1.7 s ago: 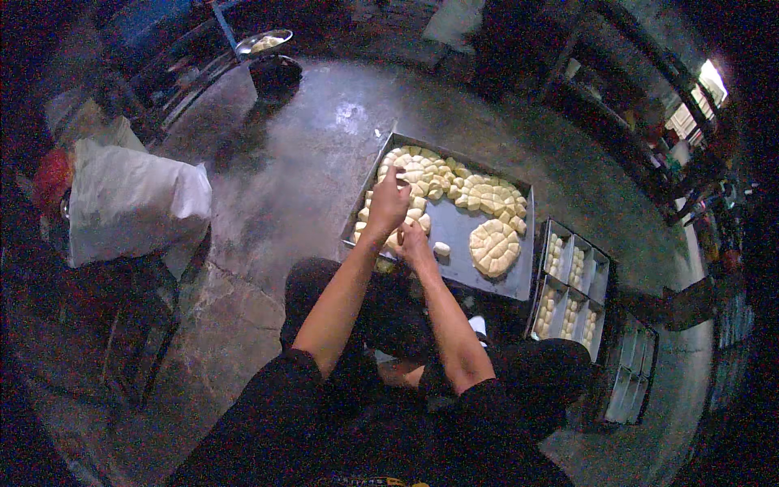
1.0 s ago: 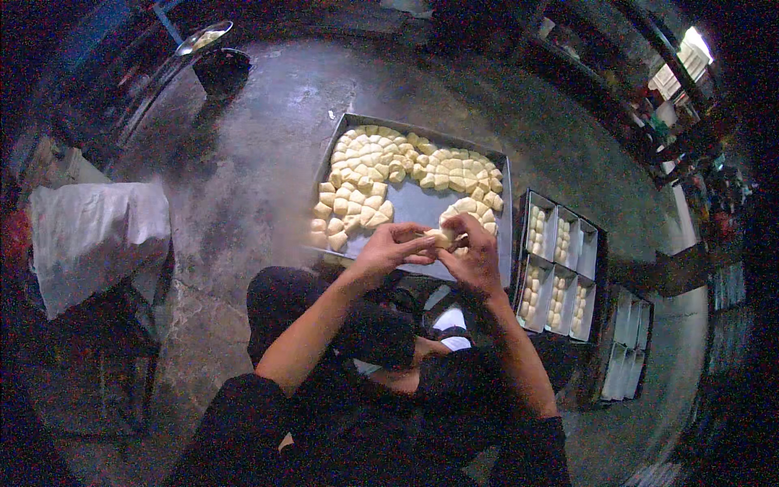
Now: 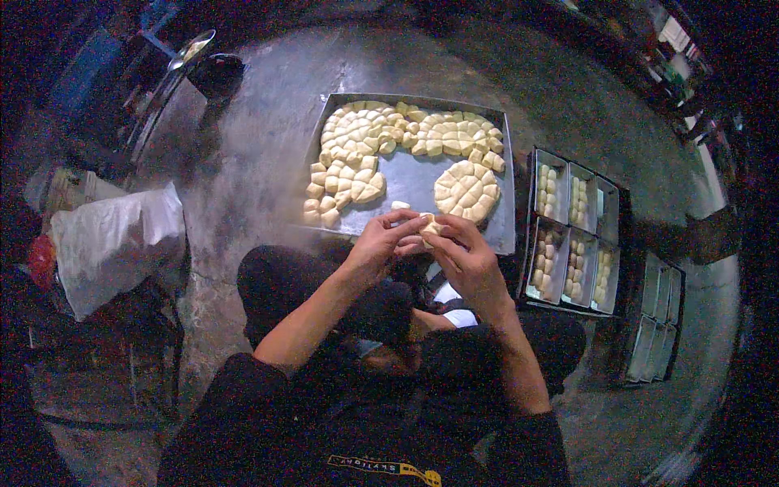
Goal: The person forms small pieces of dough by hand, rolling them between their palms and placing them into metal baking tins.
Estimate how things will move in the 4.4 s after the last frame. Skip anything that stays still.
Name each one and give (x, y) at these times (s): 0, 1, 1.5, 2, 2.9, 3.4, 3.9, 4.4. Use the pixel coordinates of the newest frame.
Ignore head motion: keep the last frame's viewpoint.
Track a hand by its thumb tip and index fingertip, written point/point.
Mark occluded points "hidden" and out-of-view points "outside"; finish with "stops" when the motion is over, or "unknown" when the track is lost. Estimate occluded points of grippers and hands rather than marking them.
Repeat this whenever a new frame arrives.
small dough piece: (428, 226) (432, 245) (415, 231) (392, 212) stops
small dough piece: hidden hidden hidden hidden (370, 162) (393, 177) (428, 243) (427, 241)
left hand: (419, 220)/(422, 219) (420, 224)/(435, 231) (419, 231)/(424, 225) (364, 180)/(355, 172) (280, 177)/(290, 170) (357, 180)/(378, 193) (424, 235)/(423, 224) (420, 224)/(432, 229)
right hand: (433, 252)/(428, 236) (437, 247)/(441, 239) (428, 232)/(424, 219) (409, 199)/(400, 187) (361, 173)/(366, 163) (391, 181)/(391, 168) (431, 239)/(439, 237) (437, 241)/(437, 227)

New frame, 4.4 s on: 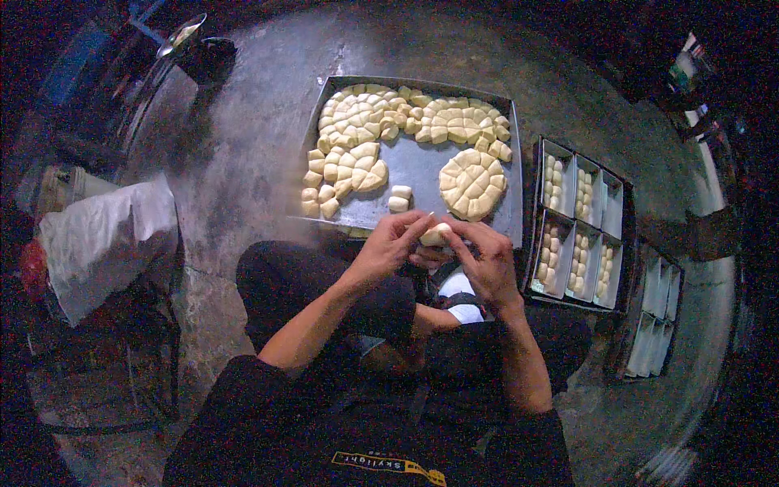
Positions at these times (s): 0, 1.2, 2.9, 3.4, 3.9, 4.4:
small dough piece: (435, 235) (424, 208) (416, 205) stops
small dough piece: hidden hidden (431, 246) (434, 239) (434, 249) (410, 222)
left hand: (430, 219)/(441, 224) (353, 165)/(353, 154) (436, 247)/(433, 232) (430, 223)/(439, 230) (441, 260)/(445, 237) (399, 195)/(409, 192)
right hand: (448, 238)/(448, 223) (426, 211)/(426, 199) (442, 247)/(444, 243) (446, 241)/(449, 227) (439, 252)/(441, 244) (417, 229)/(409, 210)

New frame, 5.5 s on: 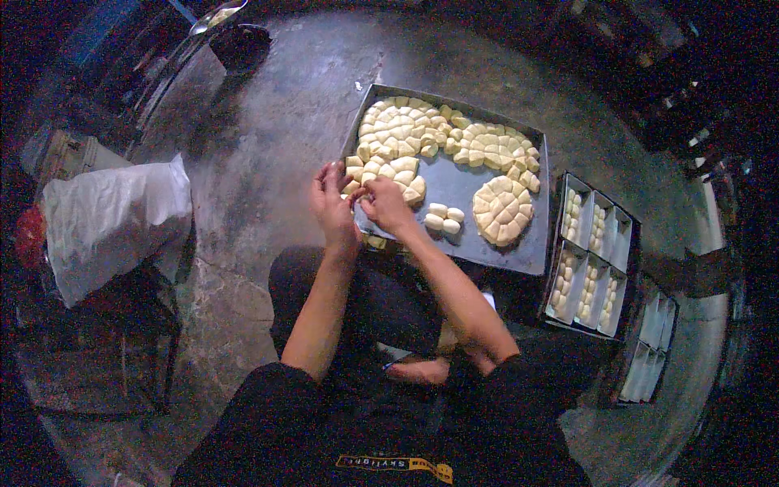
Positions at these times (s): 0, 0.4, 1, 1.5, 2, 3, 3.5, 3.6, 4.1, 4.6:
small dough piece: (363, 198) (466, 236) (503, 264) (494, 269) (458, 261) (466, 239) (469, 228) stops
small dough piece: hidden hidden hidden hidden hidden hidden (388, 199) (420, 237) (467, 259) (479, 255)
left hand: (329, 169)/(331, 162) (449, 213)/(457, 236) (468, 260)/(473, 251) (464, 252)/(469, 252) (459, 240)/(461, 237) (307, 176)/(316, 168) (351, 167)/(358, 164) (392, 175)/(393, 177) (456, 234)/(464, 234) (467, 243)/(464, 236)
right hand: (364, 198)/(360, 185) (469, 244)/(470, 227) (482, 261)/(483, 249) (475, 275)/(477, 261) (462, 274)/(458, 252) (424, 217)/(430, 207) (391, 222)/(393, 216) (423, 237)/(422, 228) (467, 262)/(471, 248) (492, 253)/(494, 232)

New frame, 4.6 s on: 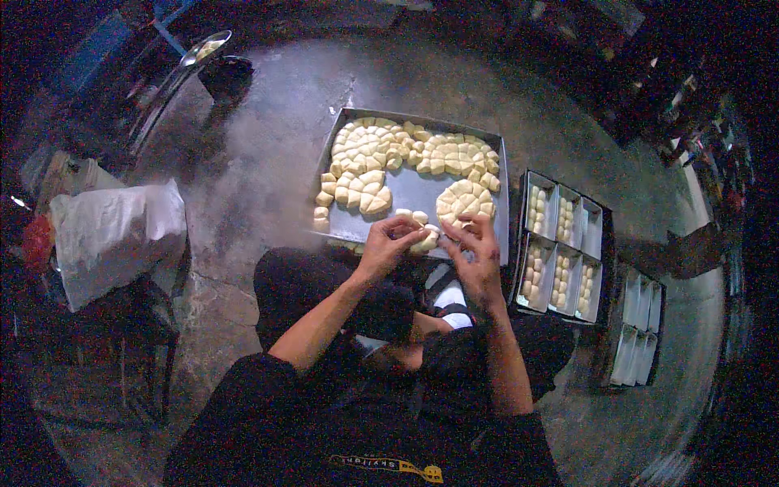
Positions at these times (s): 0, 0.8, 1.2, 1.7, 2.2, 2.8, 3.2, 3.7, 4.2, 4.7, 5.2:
small dough piece: (425, 239) (426, 255) (424, 226) (433, 220) (419, 221) (403, 226) stops
small dough piece: hidden hidden hidden hidden (387, 191) (387, 191) (396, 193) (436, 238) (429, 320) (429, 290) (414, 297)
left hand: (425, 237)/(423, 232) (431, 260)/(432, 251) (428, 228)/(423, 213) (415, 237)/(427, 216) (409, 231)/(414, 213) (380, 213)/(378, 201) (381, 204)/(378, 194) (423, 232)/(433, 238) (429, 312)/(432, 304) (422, 280)/(432, 286) (427, 307)/(430, 288)
right hand: (446, 242)/(448, 225) (436, 258)/(436, 247) (433, 241)/(427, 227) (432, 233)/(431, 215) (421, 237)/(420, 217) (398, 198)/(404, 197) (398, 192)/(408, 185) (436, 251)/(442, 234) (438, 321)/(443, 319) (438, 300)/(439, 279) (425, 305)/(427, 302)

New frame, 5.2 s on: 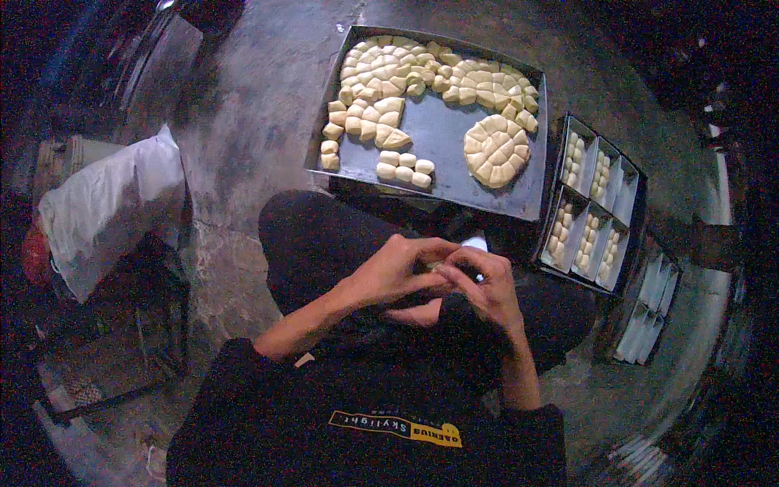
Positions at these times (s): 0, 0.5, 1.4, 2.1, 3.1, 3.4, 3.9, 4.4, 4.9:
small dough piece: (436, 267) (423, 219) hidden (440, 182) (440, 182) (440, 182) (440, 182) (440, 182) hidden
small dough piece: hidden hidden (390, 129) (464, 237) (460, 271) (437, 283) (410, 224) (444, 171) hidden
left hand: (449, 278)/(454, 253) (417, 194)/(418, 180) (389, 139)/(373, 114) (449, 214)/(459, 230) (449, 260)/(458, 261) (447, 296)/(455, 267) (412, 197)/(418, 182) (346, 161)/(365, 154) (346, 162)/(363, 154)
right hand: (447, 273)/(450, 268) (428, 220)/(425, 199) (391, 134)/(397, 117) (470, 254)/(476, 240) (464, 283)/(469, 262) (444, 292)/(446, 278) (418, 242)/(415, 217) (440, 170)/(442, 161) (403, 183)/(381, 161)

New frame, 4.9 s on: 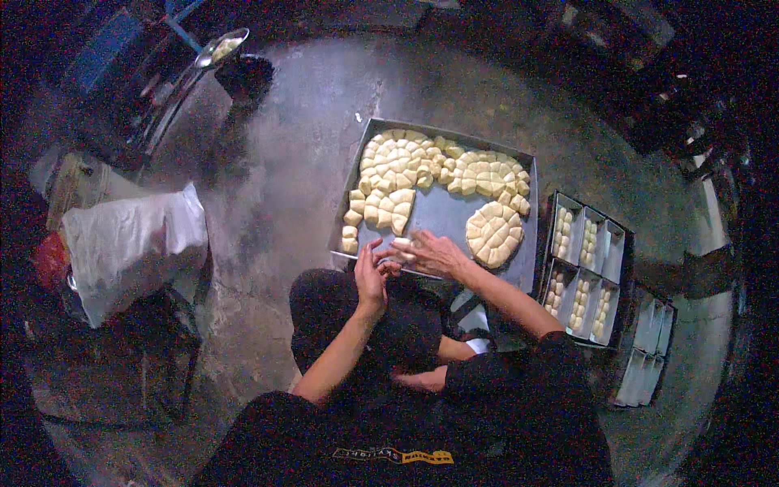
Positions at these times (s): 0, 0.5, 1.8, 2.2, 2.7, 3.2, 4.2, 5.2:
small dough piece: (402, 242) (432, 216) hidden hidden hidden hidden hidden hidden
small dough piece: hidden hidden hidden hidden hidden hidden (401, 198) (467, 269)
black tray of six empty tins: (645, 351) (645, 351) (648, 348) (649, 351) (641, 332) (612, 290) (592, 275) (592, 275)
left hand: (365, 246)/(379, 240) (357, 243)/(370, 240) (349, 236)/(360, 234) (349, 236)/(363, 231) (354, 236)/(366, 232) (359, 239)/(373, 236) (370, 242)/(381, 239) (451, 261)/(459, 273)
right hand: (411, 265)/(393, 246) (433, 222)/(425, 210) (632, 332)/(636, 339) (629, 347)/(629, 349) (607, 311)/(609, 311) (562, 265)/(566, 264) (394, 222)/(394, 211) (469, 275)/(474, 262)

